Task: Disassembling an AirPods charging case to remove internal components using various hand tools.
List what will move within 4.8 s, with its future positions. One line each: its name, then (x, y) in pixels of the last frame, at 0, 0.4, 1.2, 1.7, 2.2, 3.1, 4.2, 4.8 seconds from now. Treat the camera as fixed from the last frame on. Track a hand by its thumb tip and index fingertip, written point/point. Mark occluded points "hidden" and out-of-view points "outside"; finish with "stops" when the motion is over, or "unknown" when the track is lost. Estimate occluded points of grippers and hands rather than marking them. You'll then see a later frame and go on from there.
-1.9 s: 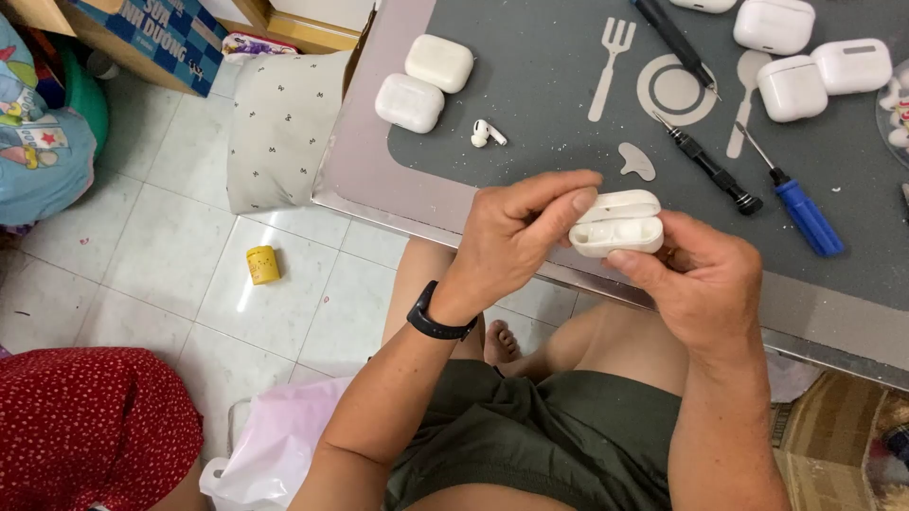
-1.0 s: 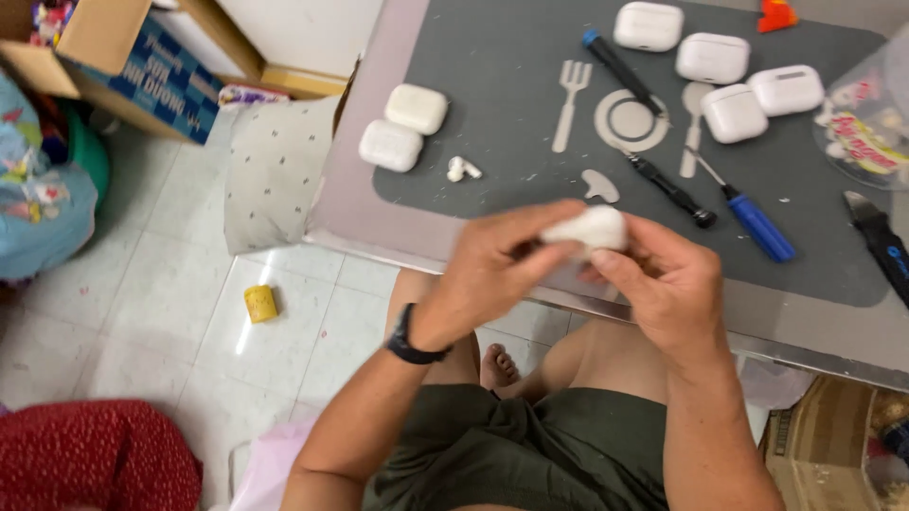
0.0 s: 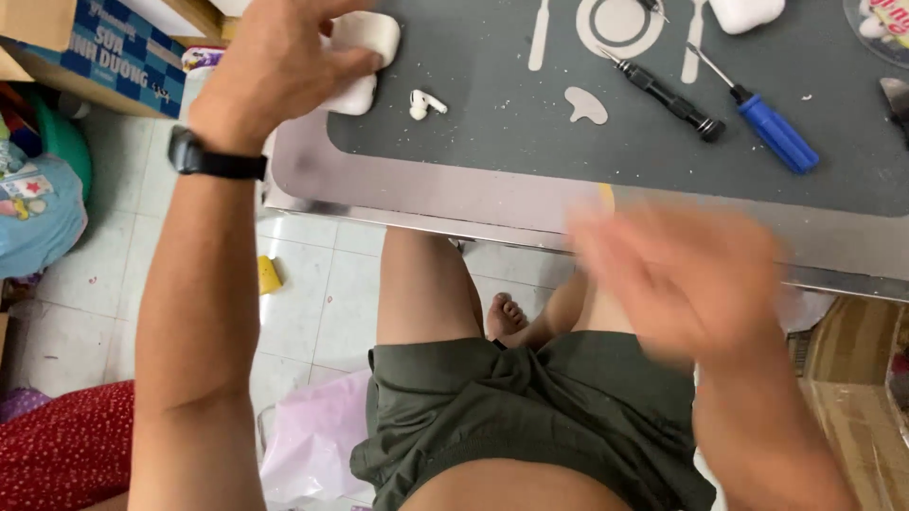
white AirPods case: outside outside (481, 80) (485, 70) (488, 60) (479, 55) (476, 48) (473, 59)
white earbuds: (425, 104) (425, 104) (425, 104) (425, 104) (420, 105) (459, 69) (456, 70) (458, 78)
left hand: (367, 60)/(378, 19) outside (471, 98)/(486, 42) (412, 6)/(378, 40) (414, 110)/(415, 103) (465, 67)/(454, 64) (467, 71)/(454, 45) (444, 87)/(457, 59)
right hand: (599, 227)/(606, 266) (499, 104)/(482, 116) (491, 110)/(484, 111) (494, 100)/(482, 93) (489, 100)/(477, 61) (482, 105)/(472, 73) (480, 102)/(468, 65) (479, 107)/(471, 56)

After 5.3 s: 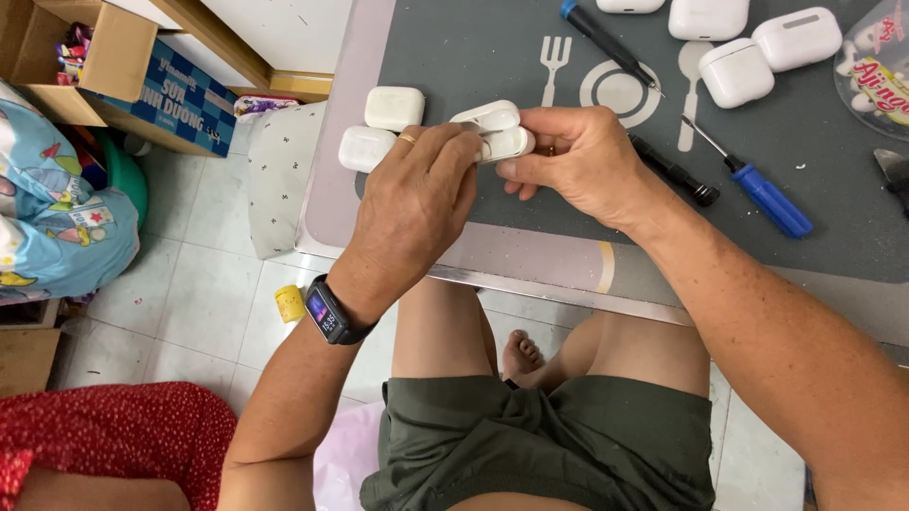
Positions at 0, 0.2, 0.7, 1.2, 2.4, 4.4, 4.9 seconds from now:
white AirPods case: (491, 133) (490, 133) (487, 167) (496, 134) (496, 139) hidden (438, 52)
cream-white AirPods case: (395, 108) (395, 108) (395, 108) (395, 108) (395, 108) hidden (408, 133)
white earbuds: (483, 148) (482, 153) (481, 166) hidden hidden hidden hidden
left hand: (471, 160)/(481, 141) (457, 158)/(475, 139) (460, 136)/(501, 176) (512, 154)/(532, 123) (497, 158)/(519, 134) unknown
right hand: (498, 171)/(490, 126) (497, 169)/(489, 131) (495, 195)/(486, 176) (496, 172)/(482, 146) (496, 177)/(486, 147) unknown

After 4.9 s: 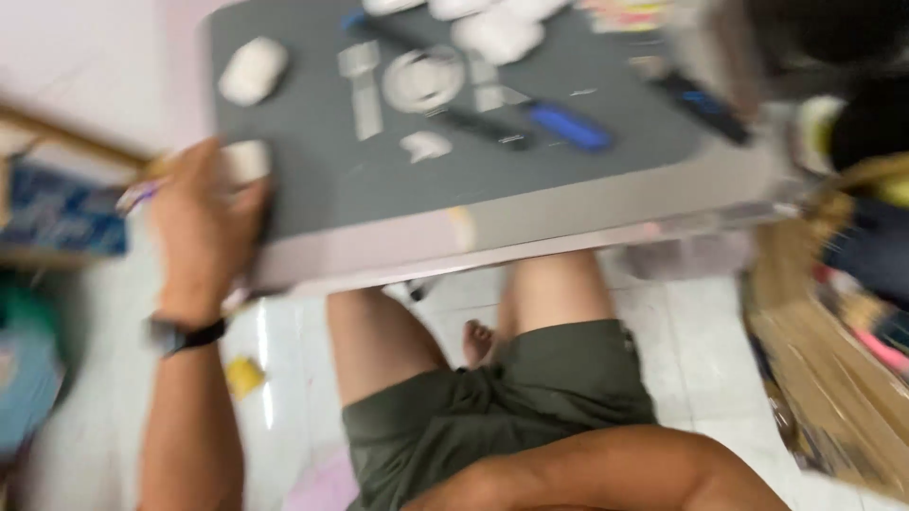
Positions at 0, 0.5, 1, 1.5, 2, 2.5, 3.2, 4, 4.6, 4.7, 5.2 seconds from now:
cream-white AirPods case: (244, 162) (265, 213) (285, 187) (286, 206) (281, 205) (278, 201) (284, 188) (278, 201) (280, 202) (289, 195) (317, 219)
left hand: (263, 186)/(226, 139) (298, 229)/(236, 175) (315, 204)/(259, 157) (251, 200)/(242, 172) (244, 208)/(245, 189) (245, 213)/(243, 184) (217, 215)/(175, 199) (266, 207)/(253, 186) (257, 220)/(255, 198) (278, 215)/(261, 188) (300, 208)/(282, 173)

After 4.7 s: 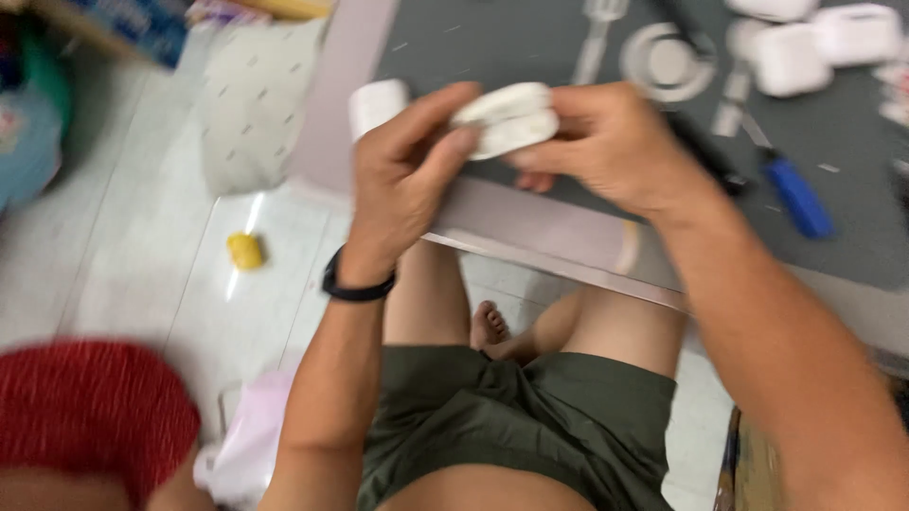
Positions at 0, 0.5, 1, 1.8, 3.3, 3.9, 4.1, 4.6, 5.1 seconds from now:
cream-white AirPods case: (506, 121) (498, 157) (551, 198) (534, 188) (573, 198) (571, 203) (571, 203) (567, 206) (564, 206)
blue-handled screwdriver: (790, 182) (790, 182) (790, 182) (840, 215) (773, 237) (773, 237) hidden hidden hidden
black-handled pry knife: outside outside outside outside outside (677, 228) (630, 214) (619, 197) (609, 198)
left hand: (472, 135)/(470, 95) (486, 135)/(494, 87) (547, 241)/(566, 138) (566, 210)/(548, 132) (585, 224)/(606, 137) (581, 223)/(611, 142) (588, 222)/(603, 139) (582, 229)/(597, 140) (582, 228)/(591, 137)
right hand: (513, 165)/(502, 130) (666, 176)/(679, 154) (816, 191)/(850, 167) (829, 241)/(853, 231) outside (689, 225)/(673, 203) (655, 198)/(656, 215) (642, 183)/(660, 208) (625, 196)/(644, 205)

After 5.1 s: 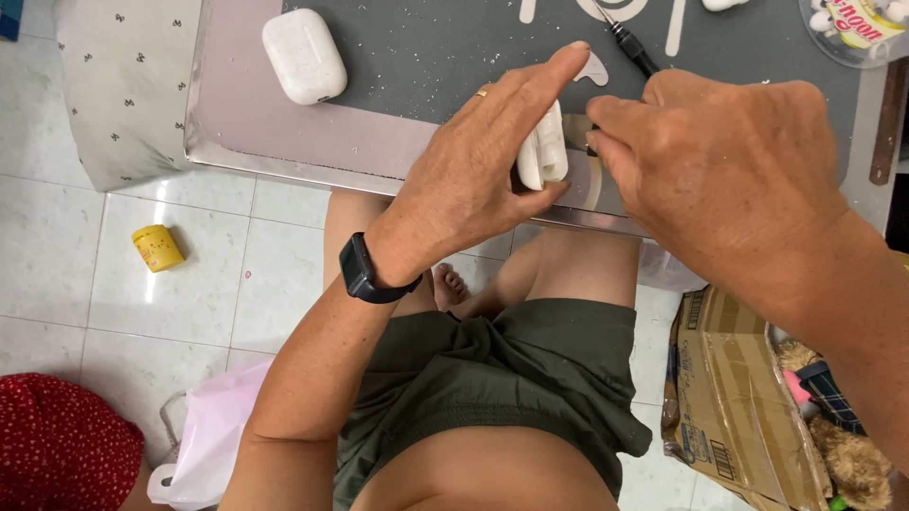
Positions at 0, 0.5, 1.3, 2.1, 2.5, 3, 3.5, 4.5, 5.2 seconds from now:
cream-white AirPods case: (543, 145) (540, 143) (542, 143) (543, 144) (543, 146) (542, 145) (548, 130) (562, 149) (560, 150)
black-handled pry knife: (585, 133) (580, 128) (583, 129) (585, 129) (584, 131) (576, 124) (583, 107) (621, 169) (615, 178)
left hand: (558, 169)/(575, 58) (556, 166)/(574, 53) (561, 168)/(577, 56) (561, 168)/(579, 56) (557, 171)/(579, 56) (560, 173)/(573, 56) (556, 167)/(570, 46) (557, 189)/(587, 100) (561, 194)/(587, 108)
right hand: (600, 129)/(620, 137) (602, 118)/(630, 146) (606, 114)/(642, 158) (603, 125)/(624, 140) (606, 126)/(624, 143) (616, 109)/(643, 150) (594, 112)/(605, 131) (629, 181)/(621, 178) (588, 197)/(628, 166)

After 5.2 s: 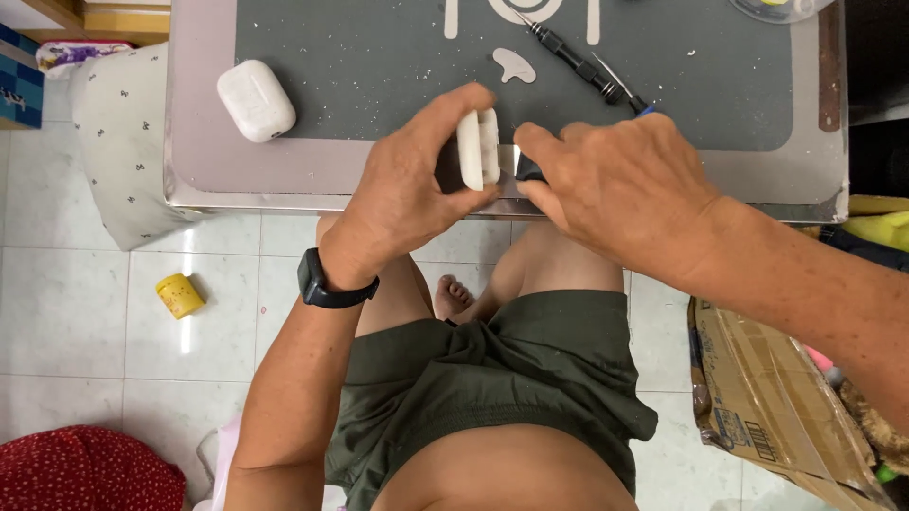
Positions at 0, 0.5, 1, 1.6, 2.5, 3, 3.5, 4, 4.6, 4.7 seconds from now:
cream-white AirPods case: (479, 148) (492, 160) (491, 157) (478, 137) (465, 100) (469, 107) (461, 110) (481, 123) stops
black-handled pry knife: (527, 165) (517, 164) (562, 194) (577, 183) (761, 128) (718, 94) stops
small flat metal pry pick: (514, 65) (514, 65) (514, 65) (514, 65) (514, 65) (497, 83) (504, 88) (530, 109) (519, 108) (514, 105)
left hand: (491, 187)/(490, 106) (500, 168)/(506, 116) (513, 186)/(493, 116) (511, 186)/(482, 88) (500, 141)/(458, 48) (505, 149)/(470, 59) (498, 150)/(460, 61) (501, 171)/(481, 84) stops
right hand: (526, 187)/(553, 152) (524, 157)/(537, 174) (525, 155)/(555, 192) (533, 144)/(531, 185) (614, 64)/(640, 68) (516, 93)/(516, 100) (502, 102)/(513, 95) (525, 105)/(553, 155) (519, 111)/(558, 157) (515, 110)/(561, 145)

